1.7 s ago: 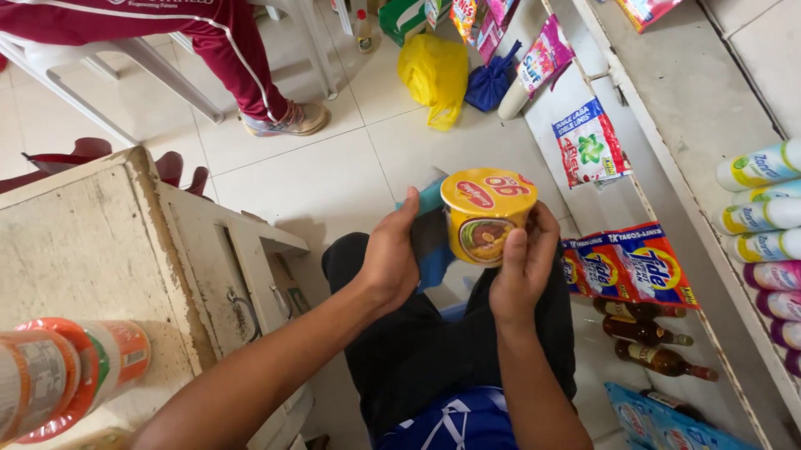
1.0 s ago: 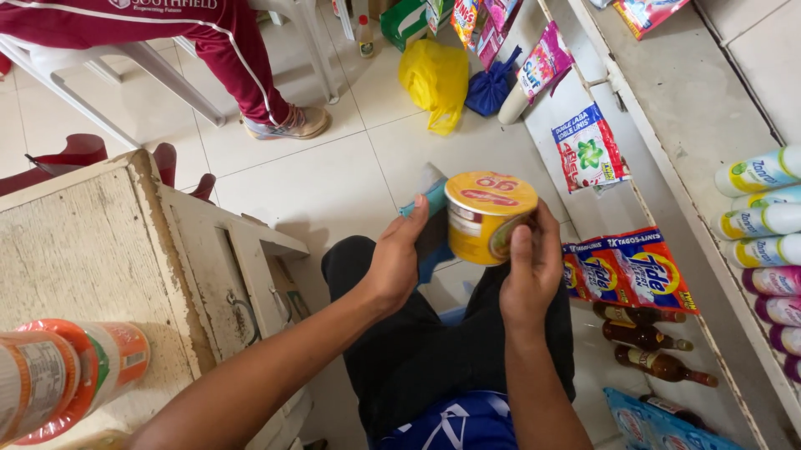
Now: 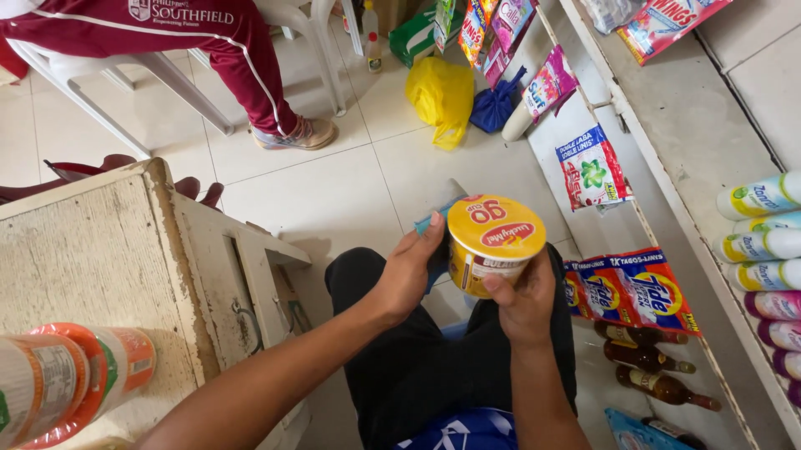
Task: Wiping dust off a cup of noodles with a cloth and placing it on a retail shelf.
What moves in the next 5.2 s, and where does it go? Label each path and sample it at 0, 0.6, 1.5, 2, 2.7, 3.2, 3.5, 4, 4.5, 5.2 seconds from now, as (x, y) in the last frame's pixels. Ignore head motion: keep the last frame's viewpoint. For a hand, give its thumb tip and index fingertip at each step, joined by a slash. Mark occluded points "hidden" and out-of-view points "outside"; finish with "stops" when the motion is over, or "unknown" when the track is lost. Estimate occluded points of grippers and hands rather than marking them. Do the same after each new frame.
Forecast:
yellow Lucky Me noodle cup: (493, 244) (493, 245) (495, 243) (499, 249) (509, 230) (494, 250) (527, 238) (497, 236) (495, 234) (506, 248)
left hand: (440, 205)/(473, 223) (441, 206)/(461, 239) (438, 208)/(469, 230) (444, 214)/(471, 247) (442, 219)/(464, 245) (440, 214)/(464, 255) (433, 220)/(462, 245) (435, 216)/(462, 246) (437, 214)/(469, 229) (442, 199)/(466, 249)
right hand: (477, 278)/(519, 229) (471, 290)/(525, 229) (464, 280)/(522, 228) (491, 284)/(521, 242) (477, 263)/(547, 225) (475, 293)/(530, 236) (504, 280)/(569, 236) (504, 267)/(542, 223) (468, 273)/(540, 224) (493, 286)/(554, 237)

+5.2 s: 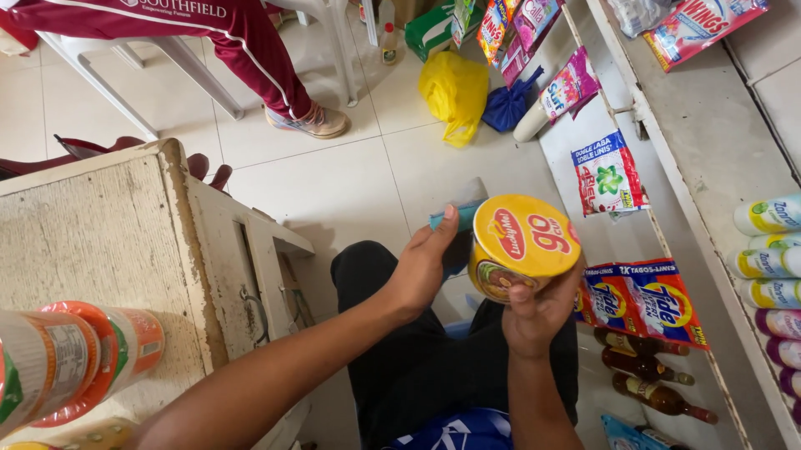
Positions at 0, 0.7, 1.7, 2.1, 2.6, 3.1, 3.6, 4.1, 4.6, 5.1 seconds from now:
yellow Lucky Me noodle cup: (522, 246) (522, 239) (508, 246) (514, 249) (511, 251) (532, 232) (503, 230) (507, 240) (514, 228) (502, 226)
blue and gray cloth: (459, 225) (461, 221) (452, 211) (463, 207) (477, 210) (450, 204) (446, 212) (449, 211) (456, 217) (447, 208)
left hand: (464, 194)/(484, 245) (458, 217)/(487, 231) (453, 209)/(489, 229) (446, 199)/(478, 232) (478, 225)/(485, 260) (435, 189)/(457, 215) (440, 190)/(468, 207) (449, 192)/(466, 220) (454, 195)/(466, 220) (458, 196)/(462, 220)
right hand: (507, 285)/(572, 238) (467, 266)/(564, 231) (486, 287)/(548, 239) (504, 297)/(555, 235) (474, 270)/(537, 230) (555, 253)/(563, 219) (544, 244)/(543, 222) (564, 240)/(521, 205) (520, 248)/(546, 219) (547, 236)/(542, 219)

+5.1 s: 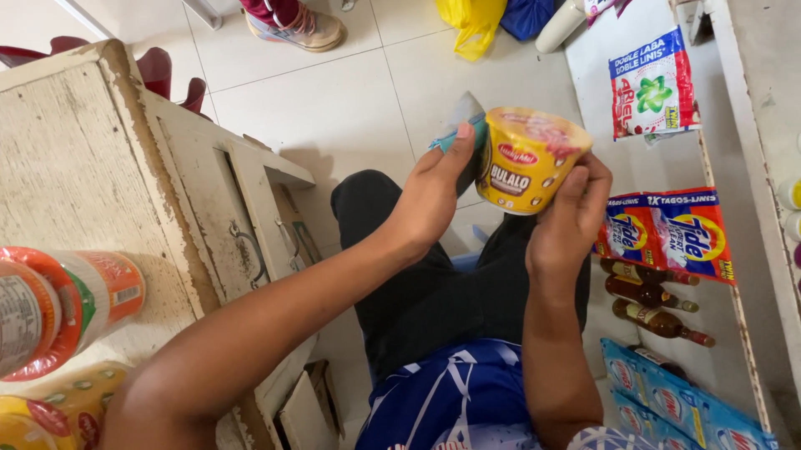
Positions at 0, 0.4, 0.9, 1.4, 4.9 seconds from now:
yellow Lucky Me noodle cup: (529, 160) (547, 158) (530, 153) (555, 150) hidden
blue and gray cloth: (466, 138) (475, 144) (461, 143) (480, 149) hidden
left hand: (483, 121)/(481, 153) (473, 123)/(484, 167) (481, 122)/(488, 159) (493, 139)/(501, 189) unknown
right hand: (587, 173)/(580, 152) (548, 188)/(576, 146) (576, 171)/(576, 143) (500, 170)/(609, 140) outside

